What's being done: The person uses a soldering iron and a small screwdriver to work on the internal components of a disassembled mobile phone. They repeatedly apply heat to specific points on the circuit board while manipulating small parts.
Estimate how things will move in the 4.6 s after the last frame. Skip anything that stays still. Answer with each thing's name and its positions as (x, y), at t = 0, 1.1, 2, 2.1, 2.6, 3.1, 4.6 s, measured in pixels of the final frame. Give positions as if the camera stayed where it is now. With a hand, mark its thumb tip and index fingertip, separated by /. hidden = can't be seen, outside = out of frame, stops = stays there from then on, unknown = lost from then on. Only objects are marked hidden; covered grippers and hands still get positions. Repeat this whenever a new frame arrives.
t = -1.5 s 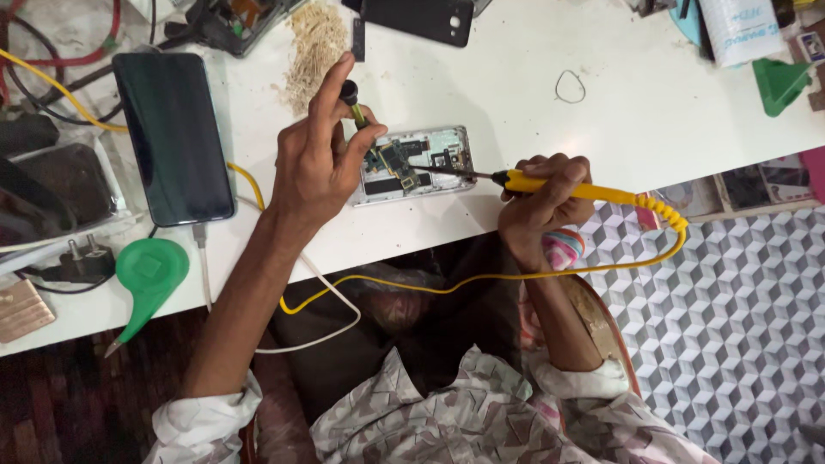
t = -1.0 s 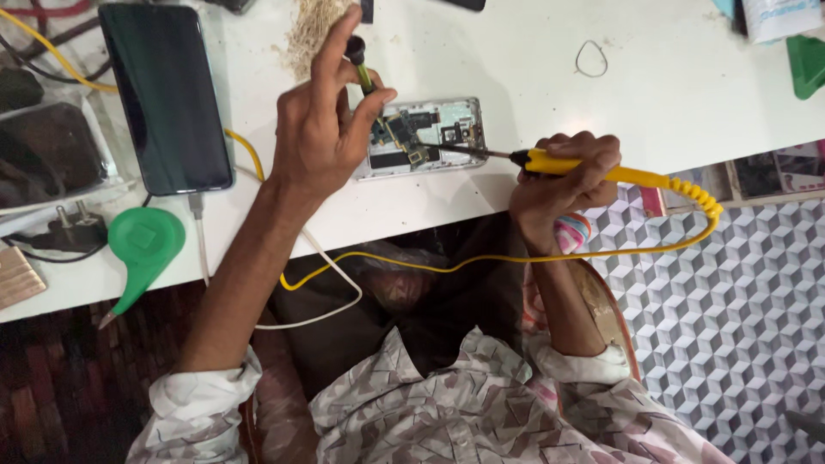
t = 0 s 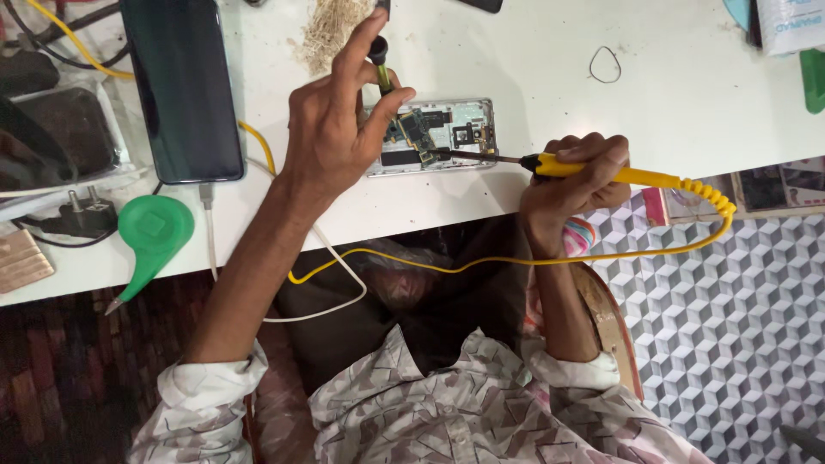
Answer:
yellow soldering iron: (561, 165) (571, 154) (566, 151) (567, 150) (568, 151) (569, 138) (567, 160)
green and black screwdriver: (387, 86) (381, 79) (379, 82) (381, 87) (376, 79) (371, 71) hidden
opened white phone chassis: (432, 137) (432, 137) (435, 127) (435, 125) (441, 117) stops
phone main circuit board: (414, 131) (414, 131) (415, 120) (416, 118) (414, 101) (427, 104) (427, 104)
left hand: (406, 90)/(370, 21) (396, 83)/(371, 21) (396, 85)/(369, 37) (393, 90)/(373, 42) (390, 92)/(375, 93) (386, 74)/(361, 33) (393, 159)/(428, 36)
right hand: (624, 149)/(580, 164) (638, 145)/(583, 154) (636, 140)/(577, 148) (636, 140)/(577, 149) (635, 141)/(578, 145) (631, 139)/(580, 132) (622, 145)/(574, 152)

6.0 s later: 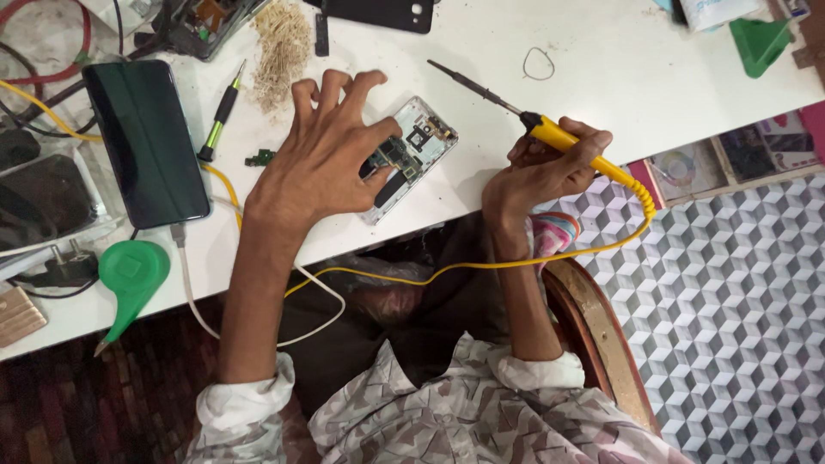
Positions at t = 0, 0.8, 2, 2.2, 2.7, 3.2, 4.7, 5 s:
green and black screwdriver: (224, 110) (224, 110) (224, 110) (224, 110) (224, 110) (224, 110) (326, 146) (321, 176)
opened white phone chassis: (402, 157) (403, 154) (401, 163) (401, 160) (379, 143) (389, 144) stops
phone main circuit board: (394, 157) (393, 166) (383, 169) (381, 164) (361, 136) (370, 134) stops
left hand: (385, 179)/(387, 139) (372, 180)/(383, 153) (379, 192)/(373, 120) (407, 219)/(358, 150) (391, 207)/(347, 141) (244, 164)/(228, 126) (320, 160)/(312, 157) (315, 194)/(312, 189)
right hand: (609, 144)/(561, 128) (610, 145)/(564, 128) (611, 147)/(568, 128) (605, 144)/(563, 127) (600, 142)/(553, 135) (607, 141)/(559, 137) (618, 141)/(572, 140) (620, 144)/(572, 140)

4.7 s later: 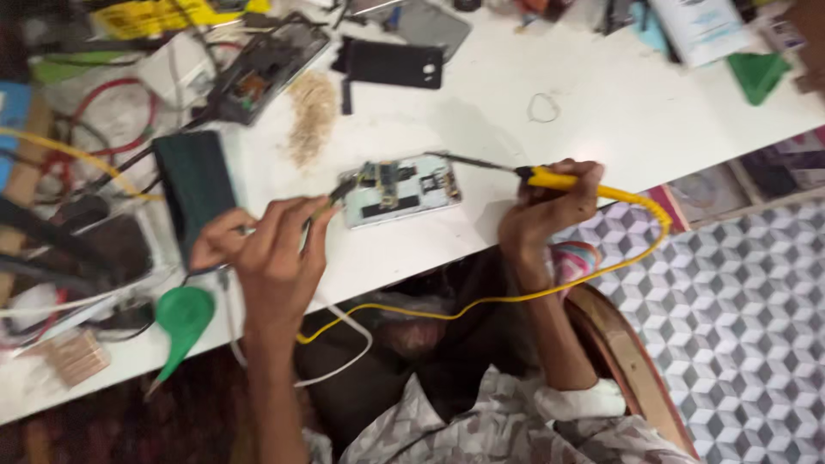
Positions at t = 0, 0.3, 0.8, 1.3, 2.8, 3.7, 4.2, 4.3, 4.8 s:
yellow soldering iron: (552, 178) (554, 181) (545, 176) (549, 178) (522, 189) (498, 189) stops
green and black screwdriver: (334, 196) (329, 222) (317, 215) (318, 219) (362, 160) (354, 167) stops
left hand: (331, 208)/(323, 206) (327, 237)/(323, 233) (299, 209)/(306, 206) (302, 203)/(311, 202) (351, 139)/(355, 138) (354, 153)/(352, 148) stops
right hand: (606, 174)/(564, 176) (607, 177)/(562, 175) (597, 170)/(556, 173) (600, 167)/(558, 174) (565, 182)/(530, 182) (532, 167)/(508, 182) (534, 169)/(509, 184) stops

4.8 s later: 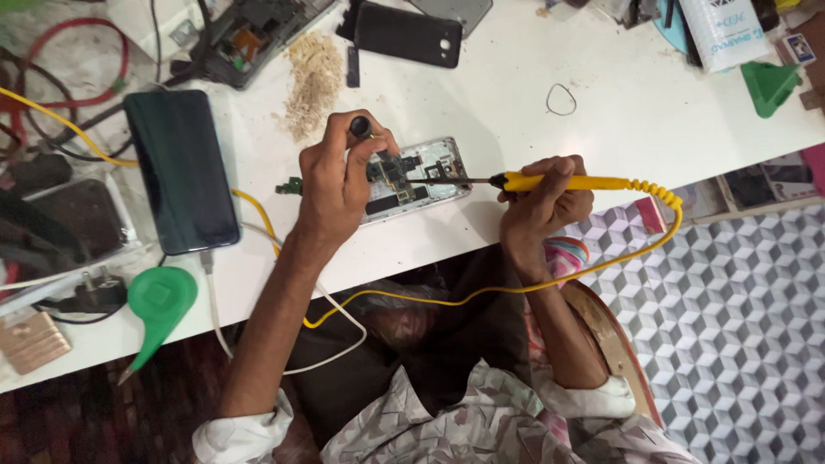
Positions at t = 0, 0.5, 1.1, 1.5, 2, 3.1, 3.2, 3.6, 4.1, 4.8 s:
yellow soldering iron: (526, 182) (524, 184) (503, 155) (467, 122) (455, 128) (480, 142) (485, 141) (553, 175) (546, 172) (532, 170)
left hand: (370, 134)/(373, 127) (365, 131)/(368, 125) (370, 136)/(382, 120) (367, 132)/(372, 114) (368, 129)/(370, 108) (369, 133)/(371, 108) (371, 130)/(371, 112) (372, 132)/(374, 112) (376, 139)/(376, 122) (379, 132)/(377, 119)
right hand: (572, 162)/(533, 174) (572, 163)/(529, 176) (515, 115)/(499, 151) (431, 104)/(457, 130) (431, 127)/(442, 142) (449, 133)/(457, 149) (456, 127)/(465, 149) (585, 157)/(557, 168) (577, 154)/(543, 169) (561, 147)/(530, 162)

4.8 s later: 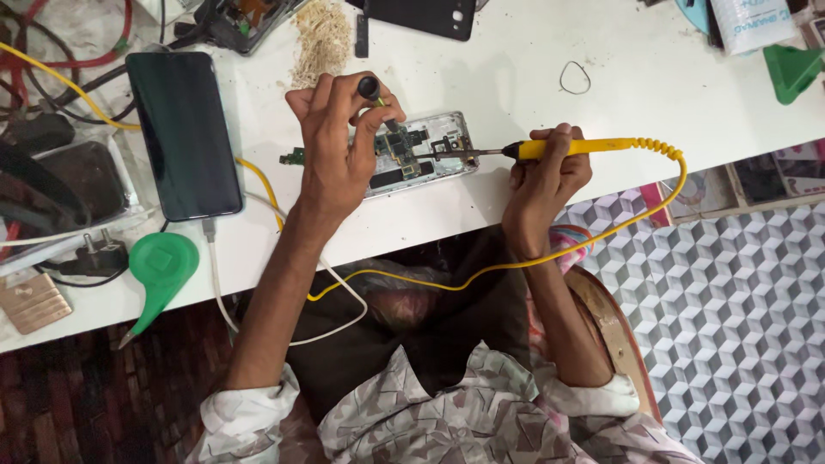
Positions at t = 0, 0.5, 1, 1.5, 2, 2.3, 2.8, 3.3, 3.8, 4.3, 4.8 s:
yellow soldering iron: (539, 150) (543, 147) (537, 147) (538, 148) (548, 152) (555, 142) (550, 147) (544, 152) (539, 145) stops
left hand: (387, 101)/(386, 87) (386, 102)/(385, 84) (387, 102)/(383, 81) (389, 102)/(385, 80) (387, 102)/(390, 89) (385, 107)/(392, 102) (384, 103)/(385, 58) (384, 101)/(385, 63) (391, 106)/(396, 93) stops
right hand: (569, 127)/(537, 141) (577, 124)/(541, 140) (566, 125)/(536, 143) (566, 123)/(537, 143) (580, 133)/(544, 149) (583, 120)/(560, 131) (581, 123)/(556, 144) (582, 126)/(555, 145) (576, 118)/(547, 138) (571, 118)/(544, 139) (568, 124)/(540, 146)

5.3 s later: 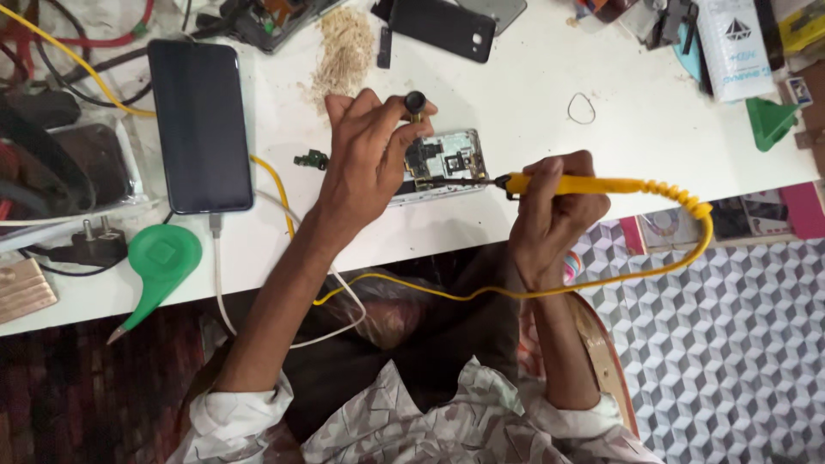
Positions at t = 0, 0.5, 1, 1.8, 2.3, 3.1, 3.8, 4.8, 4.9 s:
yellow soldering iron: (535, 184) (523, 170) (576, 206) (563, 178) (560, 182) (548, 183) (538, 164) (579, 185) (574, 179)
left hand: (418, 121)/(431, 107) (411, 128)/(432, 119) (424, 129)/(432, 125) (430, 130)/(434, 127) (427, 132)/(433, 133) (427, 135)/(431, 133) (413, 121)/(420, 124) (422, 127)/(425, 126) (422, 128)/(425, 127)
right hand: (554, 159)/(535, 180) (507, 137)/(510, 171) (617, 185)/(585, 198) (607, 160)/(567, 175) (599, 166)/(562, 178) (576, 155)/(543, 179) (537, 134)/(527, 162) (620, 166)/(580, 182) (616, 156)/(576, 175)

